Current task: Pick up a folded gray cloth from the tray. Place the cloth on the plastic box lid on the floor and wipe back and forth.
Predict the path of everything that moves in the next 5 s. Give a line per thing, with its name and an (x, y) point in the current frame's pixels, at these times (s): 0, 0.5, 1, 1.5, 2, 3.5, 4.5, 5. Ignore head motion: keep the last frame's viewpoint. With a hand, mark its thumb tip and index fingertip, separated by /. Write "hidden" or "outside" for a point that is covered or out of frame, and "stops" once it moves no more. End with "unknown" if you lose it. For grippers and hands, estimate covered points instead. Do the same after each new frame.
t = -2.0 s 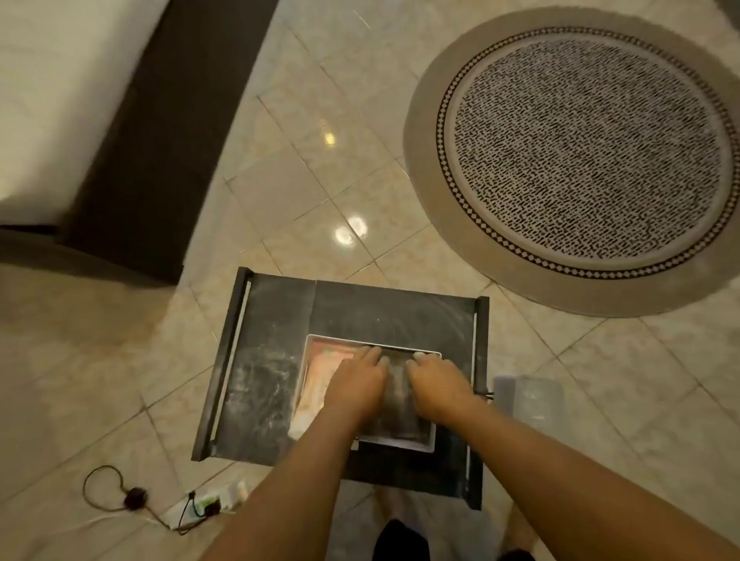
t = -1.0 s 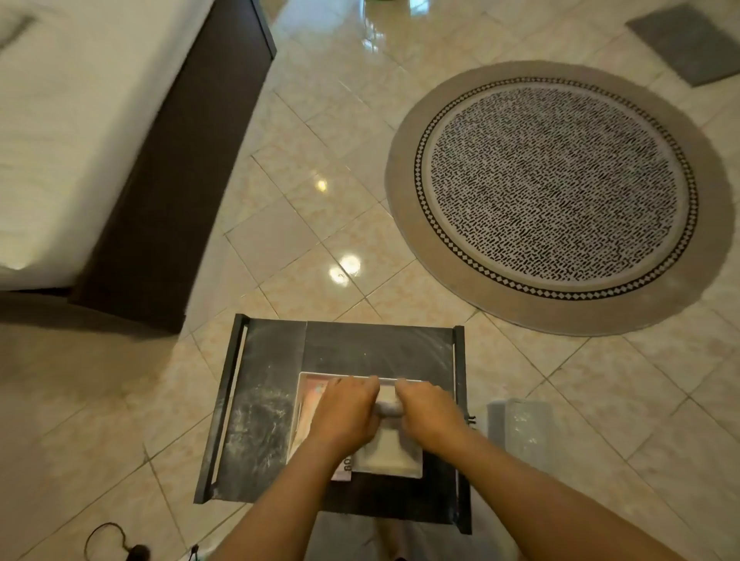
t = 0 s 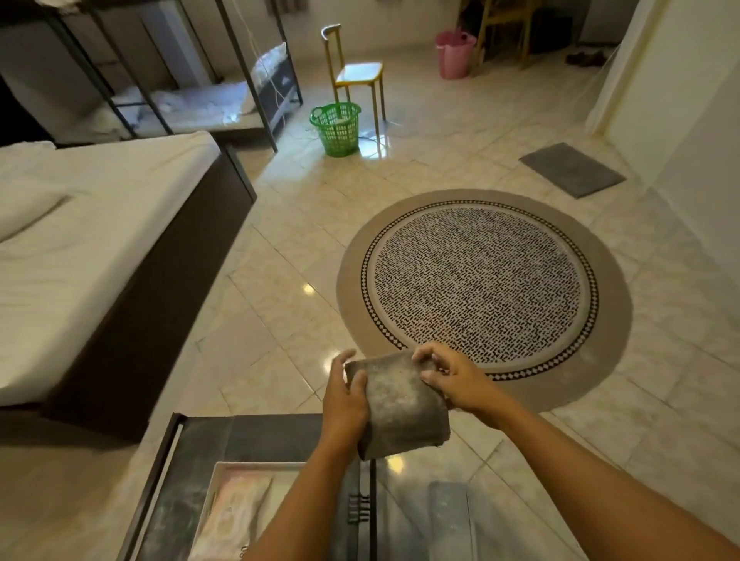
folded gray cloth: (399, 405) (423, 452) (428, 518) outside outside (446, 556) stops
left hand: (363, 369)/(366, 353) (417, 465)/(407, 420) (419, 524)/(411, 477) outside outside/(424, 532) outside/(462, 559) (461, 552)/(458, 518) (462, 560)/(456, 525)
right hand: (421, 375)/(412, 362) (440, 459)/(424, 421) (445, 524)/(434, 482) outside outside/(440, 527) outside/(472, 512) outside/(471, 514) outside/(465, 515)

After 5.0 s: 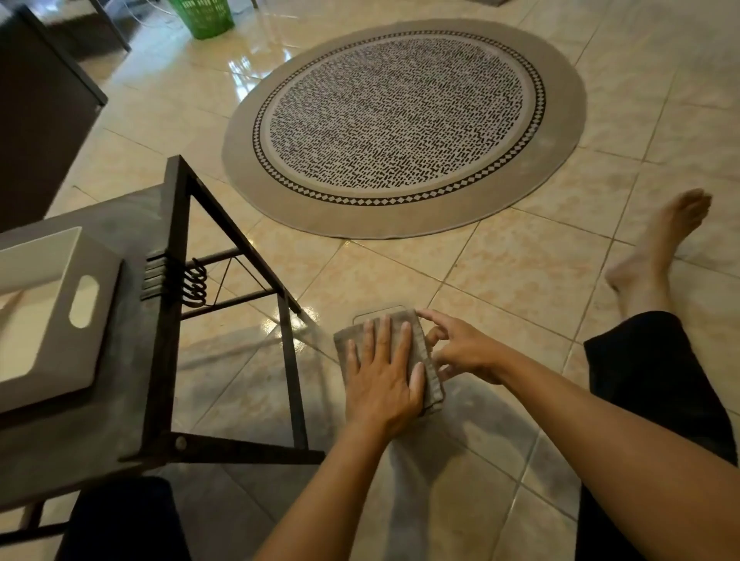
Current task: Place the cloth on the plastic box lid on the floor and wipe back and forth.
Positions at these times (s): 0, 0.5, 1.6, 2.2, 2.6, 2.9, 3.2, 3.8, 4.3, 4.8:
folded gray cloth: (387, 364) (377, 355) (370, 355) (385, 362) (372, 377) (371, 388) (371, 387) (373, 353) (364, 347) (340, 316)
left hand: (419, 361)/(401, 317) (399, 342)/(381, 303) (391, 340)/(371, 304) (412, 350)/(396, 309) (408, 369)/(388, 326) (409, 383)/(384, 338) (405, 380)/(378, 338) (367, 323)/(332, 289) (331, 317)/(328, 320) (326, 318)/(318, 306)
right hand: (435, 363)/(416, 311) (430, 363)/(414, 310) (428, 362)/(412, 311) (427, 363)/(407, 313) (421, 357)/(403, 311) (421, 358)/(403, 312) (420, 360)/(404, 312) (422, 363)/(402, 311) (421, 361)/(415, 309) (426, 373)/(441, 344)

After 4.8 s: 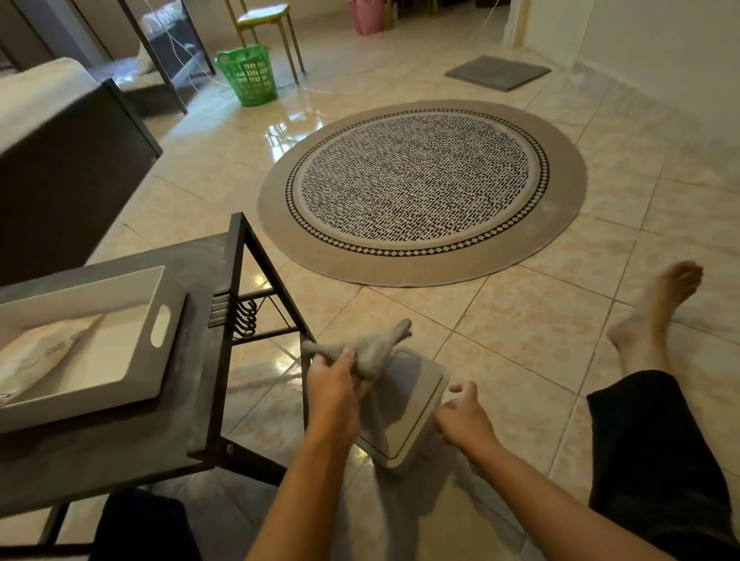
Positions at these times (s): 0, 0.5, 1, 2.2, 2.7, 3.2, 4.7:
folded gray cloth: (362, 353) (381, 407) (381, 407) (395, 406) (393, 410) (374, 417) (355, 408)
lidded gray plastic box: (399, 407) (401, 405) (401, 407) (391, 416) (387, 415) (382, 412) (373, 411)
left hand: (350, 353)/(343, 343) (383, 409)/(377, 380) (413, 410)/(404, 371) (430, 411)/(424, 369) (422, 405)/(408, 362) (400, 407)/(384, 367) (384, 393)/(368, 359)
right hand: (435, 412)/(449, 385) (439, 360)/(428, 359) (438, 373)/(421, 358) (443, 412)/(428, 365) (440, 410)/(422, 370) (432, 410)/(416, 371) (430, 407)/(416, 371)

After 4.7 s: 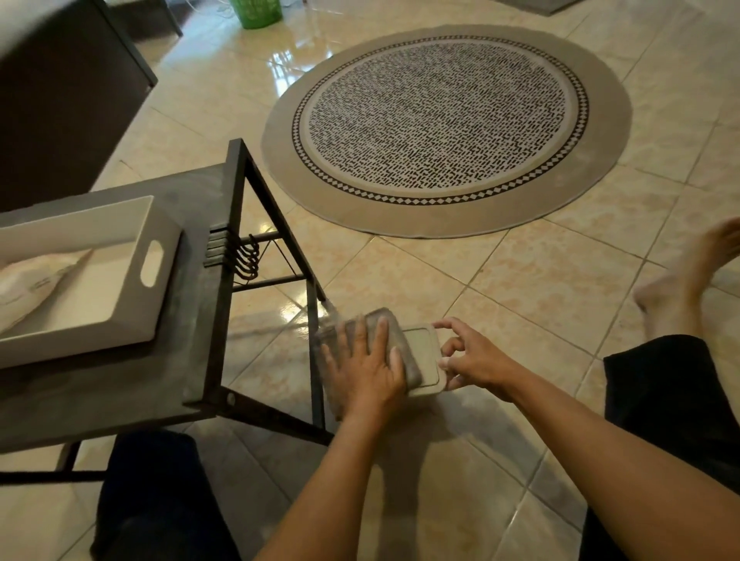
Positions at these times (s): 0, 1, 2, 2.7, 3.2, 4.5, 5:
folded gray cloth: (364, 361) (354, 370) (376, 369) (369, 361) (373, 353) (368, 344) (373, 354)
lidded gray plastic box: (387, 367) (387, 364) (371, 381) (367, 378) (383, 371) (386, 349) (386, 349)
left hand: (395, 347)/(379, 311) (381, 356)/(358, 321) (413, 357)/(390, 321) (398, 343)/(373, 311) (395, 347)/(376, 311) (393, 330)/(374, 295) (399, 343)/(380, 306)
right hand: (443, 363)/(430, 326) (441, 361)/(429, 327) (433, 403)/(444, 364) (434, 373)/(426, 352) (427, 366)/(415, 325) (419, 346)/(407, 306) (425, 342)/(415, 306)

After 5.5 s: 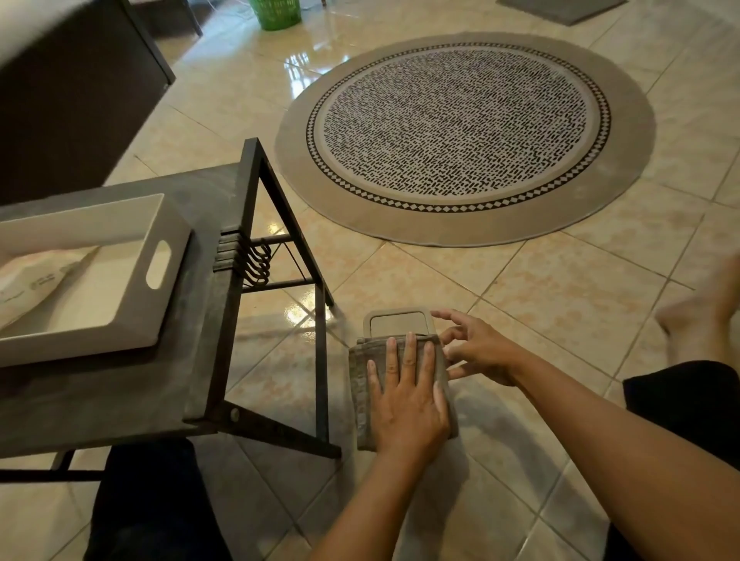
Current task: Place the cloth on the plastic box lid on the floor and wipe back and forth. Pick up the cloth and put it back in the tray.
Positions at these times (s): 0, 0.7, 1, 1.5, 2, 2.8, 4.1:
folded gray cloth: (402, 390) (389, 343) (394, 344) (378, 353) (405, 364) (390, 308) (81, 254)
left hand: (440, 381)/(426, 337) (421, 328)/(405, 291) (433, 335)/(424, 295) (405, 341)/(386, 303) (443, 358)/(428, 314) (386, 281)/(374, 266) (102, 284)/(105, 266)
right hand: (446, 358)/(429, 315) (437, 352)/(426, 309) (440, 352)/(426, 311) (435, 357)/(427, 312) (440, 357)/(425, 316) (425, 276)/(438, 252) (77, 264)/(91, 252)

